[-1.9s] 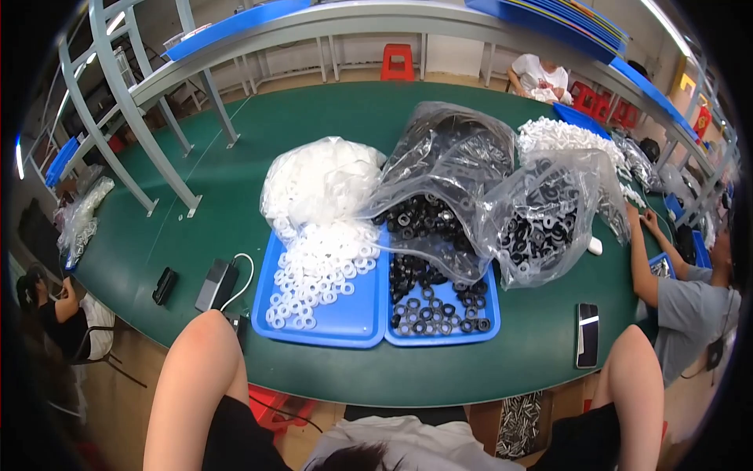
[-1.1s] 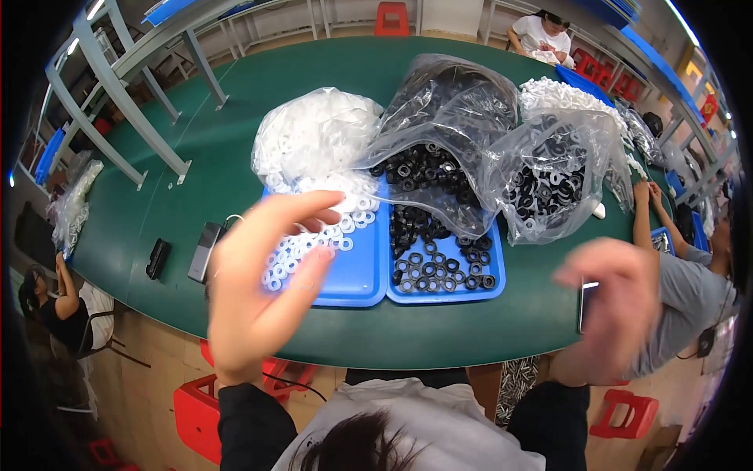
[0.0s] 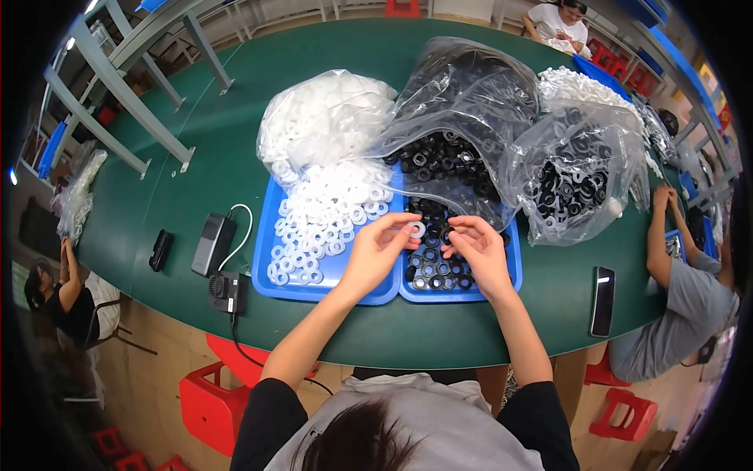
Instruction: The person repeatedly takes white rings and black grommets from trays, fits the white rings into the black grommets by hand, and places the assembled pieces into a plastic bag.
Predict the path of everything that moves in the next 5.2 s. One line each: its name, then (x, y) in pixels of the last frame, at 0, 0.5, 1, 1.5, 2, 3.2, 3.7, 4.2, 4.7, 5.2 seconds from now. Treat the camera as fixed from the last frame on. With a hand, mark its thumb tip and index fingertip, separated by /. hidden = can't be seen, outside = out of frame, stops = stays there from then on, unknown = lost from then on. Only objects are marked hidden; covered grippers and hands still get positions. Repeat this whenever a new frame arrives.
white plastic ring: (418, 230) (429, 236) (418, 232) (434, 244) (432, 246) hidden hidden hidden hidden hidden
black grommet: (448, 235) (441, 245) (439, 248) (432, 250) (432, 250) (544, 189) hidden hidden hidden hidden
white plastic ring: hidden hidden hidden hidden hidden hidden hidden hidden (404, 226) (418, 233)
left hand: (411, 229)/(418, 218) (421, 242)/(427, 224) (415, 231)/(426, 222) (433, 258)/(441, 238) (432, 256)/(439, 231) (364, 223)/(361, 216) (369, 233)/(364, 216) (360, 224)/(360, 213) (396, 221)/(404, 213) (425, 243)/(426, 215)
right hand: (452, 234)/(449, 224) (444, 246)/(446, 233) (442, 250)/(441, 237) (437, 253)/(439, 244) (437, 253)/(439, 245) (542, 201)/(547, 177) (450, 252)/(451, 241) (451, 244)/(450, 229) (454, 241)/(451, 223) (439, 251)/(439, 238)

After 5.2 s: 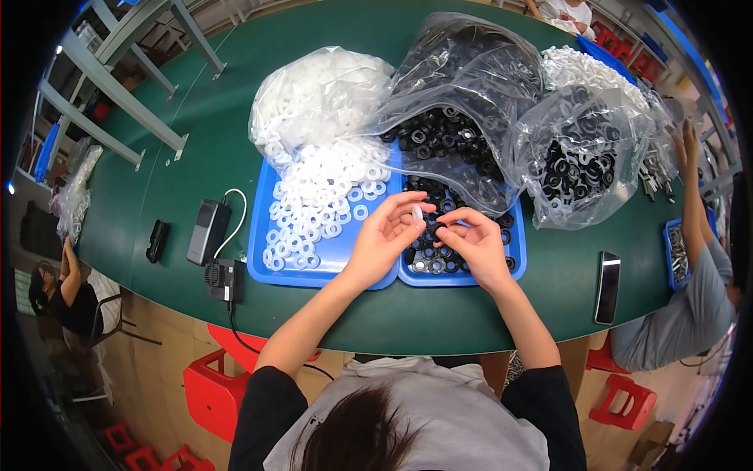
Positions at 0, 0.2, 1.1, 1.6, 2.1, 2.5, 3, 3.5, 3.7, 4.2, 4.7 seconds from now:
white plastic ring: (418, 214) (419, 218) (434, 223) (433, 226) hidden hidden hidden hidden hidden hidden hidden
black grommet: (440, 231) (436, 228) (434, 227) (433, 228) (554, 162) hidden hidden hidden hidden hidden hidden
left hand: (425, 225)/(425, 195) (422, 229)/(425, 202) (428, 235)/(434, 214) (427, 234)/(432, 218) (391, 208)/(394, 202) (367, 214)/(364, 209) (356, 210)/(352, 203) (404, 215)/(413, 200) (409, 218)/(418, 203) (413, 223)/(418, 206) (408, 212)/(416, 198)
right hand: (440, 233)/(439, 219) (438, 232)/(439, 219) (437, 234)/(445, 232) (433, 233)/(439, 221) (560, 176)/(563, 163) (501, 258)/(491, 244) (491, 228)/(485, 216) (450, 234)/(439, 213) (455, 229)/(442, 207) (457, 227)/(444, 202) (442, 234)/(446, 224)

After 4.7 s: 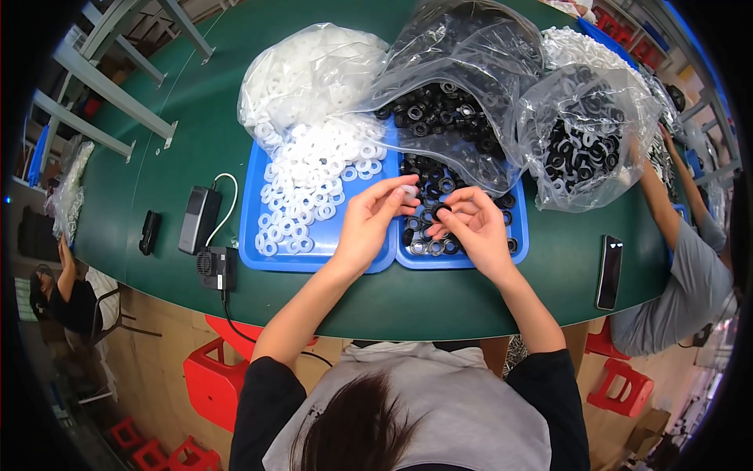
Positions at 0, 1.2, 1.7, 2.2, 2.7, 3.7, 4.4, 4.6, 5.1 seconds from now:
white plastic ring: (409, 192) (439, 212) (599, 147) hidden hidden hidden hidden hidden hidden
black grommet: (441, 212) (439, 216) (599, 151) hidden hidden hidden hidden hidden hidden
white plastic ring: hidden hidden hidden hidden hidden (421, 196) (434, 212) (435, 213) hidden
black grommet: hidden hidden hidden hidden (489, 208) (454, 209) (437, 218) (437, 218) (530, 158)
left hand: (405, 192)/(413, 177) (430, 224)/(436, 204) (386, 188)/(387, 169) (364, 200)/(362, 187) (366, 187)/(360, 170) (408, 193)/(421, 177) (434, 222)/(440, 200) (433, 222)/(439, 201) (384, 180)/(393, 166)
right hand: (441, 215)/(446, 203) (439, 220)/(449, 210) (590, 152)/(595, 143) (496, 219)/(498, 206) (487, 215)/(494, 202) (456, 222)/(451, 193) (439, 230)/(446, 202) (439, 230)/(448, 205) (525, 175)/(534, 158)

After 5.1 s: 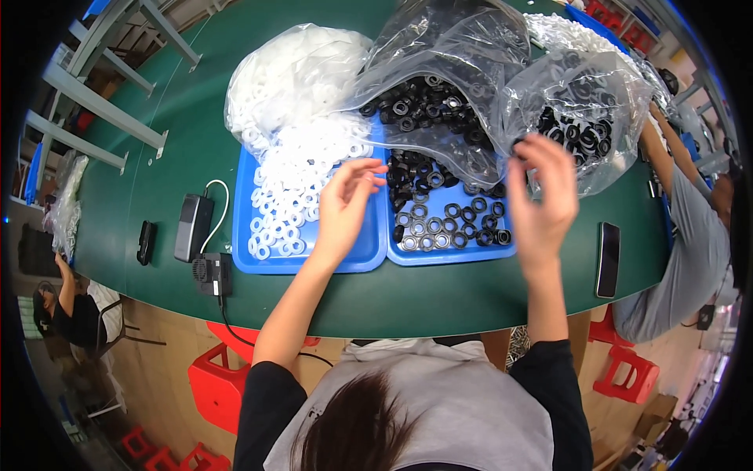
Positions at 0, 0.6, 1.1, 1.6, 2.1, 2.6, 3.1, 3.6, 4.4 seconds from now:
white plastic ring: hidden hidden hidden hidden (368, 163) (392, 177) (428, 199) (425, 203) (421, 209)
black grommet: hidden hidden hidden (444, 218) (438, 223) (441, 209) (436, 205) (428, 207) (421, 214)
left hand: (372, 177)/(381, 162) (350, 183)/(348, 175) (359, 186)/(351, 167) (363, 170)/(355, 162) (370, 167)/(369, 159) (387, 182)/(390, 165) (425, 211)/(426, 190) (428, 215)/(427, 197) (428, 216)/(419, 195)
right hand: (515, 165)/(522, 147) (484, 211)/(485, 201) (476, 211)/(481, 204) (444, 230)/(447, 222) (436, 239)/(438, 203) (439, 226)/(445, 184) (436, 218)/(443, 183) (433, 222)/(436, 194) (429, 222)/(433, 202)

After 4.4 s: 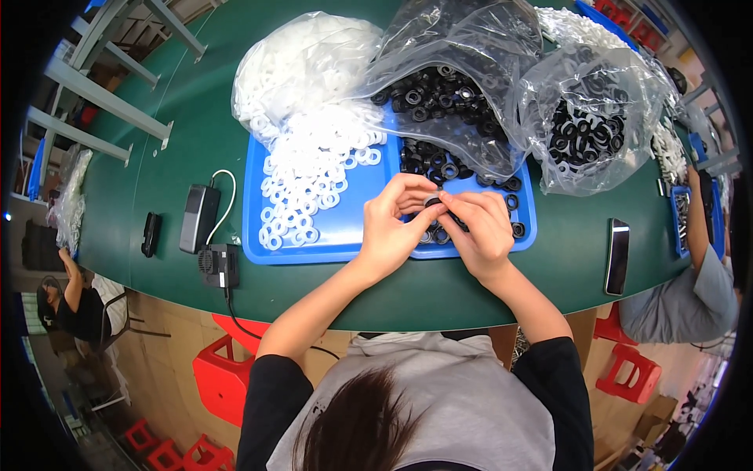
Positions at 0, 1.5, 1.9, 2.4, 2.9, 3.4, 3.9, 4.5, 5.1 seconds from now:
white plastic ring: (434, 200) (515, 150) hidden hidden hidden hidden hidden hidden hidden
black grommet: (434, 205) (514, 155) hidden hidden hidden hidden hidden hidden hidden
bunch of white plastic rings: (339, 127) (339, 127) (339, 127) (330, 130) (323, 135) (340, 164) (337, 182) (350, 189) (351, 186)
left hand: (440, 207)/(431, 186) (410, 186)/(406, 160) (367, 164)/(358, 138) (342, 158)/(319, 127) (333, 157)/(313, 126) (319, 150)/(319, 157) (297, 141)/(305, 152) (335, 145)/(336, 155) (370, 184)/(365, 179)
right hand: (442, 214)/(446, 193) (518, 168)/(525, 149) (463, 194)/(468, 176) (348, 153)/(344, 122) (336, 148)/(338, 132) (346, 212)/(353, 190) (317, 175)/(311, 151) (356, 241)/(348, 218) (445, 209)/(444, 195)

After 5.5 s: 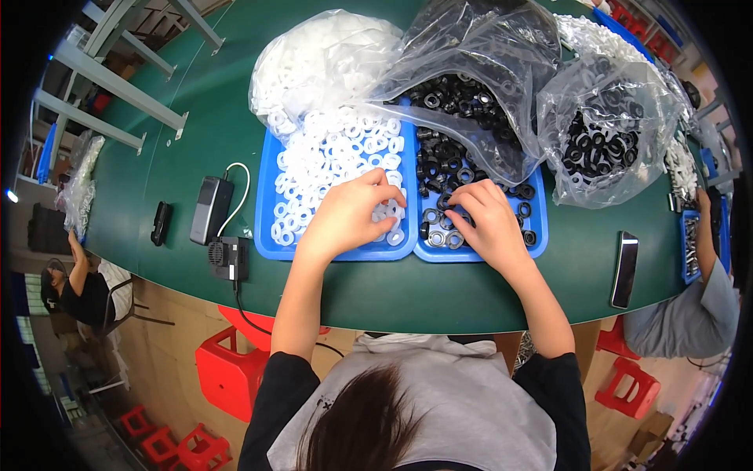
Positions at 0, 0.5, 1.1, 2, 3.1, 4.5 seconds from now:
white plastic ring: hidden (384, 206) (447, 198) hidden hidden hidden
black grommet: (447, 204) (451, 204) (453, 207) (541, 167) hidden hidden
white plastic ring: hidden hidden hidden hidden (394, 178) (451, 202)
black grommet: hidden hidden hidden hidden (485, 195) (456, 206)
left hand: (389, 218)/(396, 202) (384, 213)/(389, 197) (434, 214)/(445, 187) (430, 197)/(437, 172) (388, 187)/(381, 176) (454, 218)/(453, 191)
right hand: (454, 215)/(457, 203) (452, 211)/(449, 192) (453, 211)/(458, 196) (540, 169)/(552, 157) (483, 201)/(491, 191) (459, 209)/(463, 202)

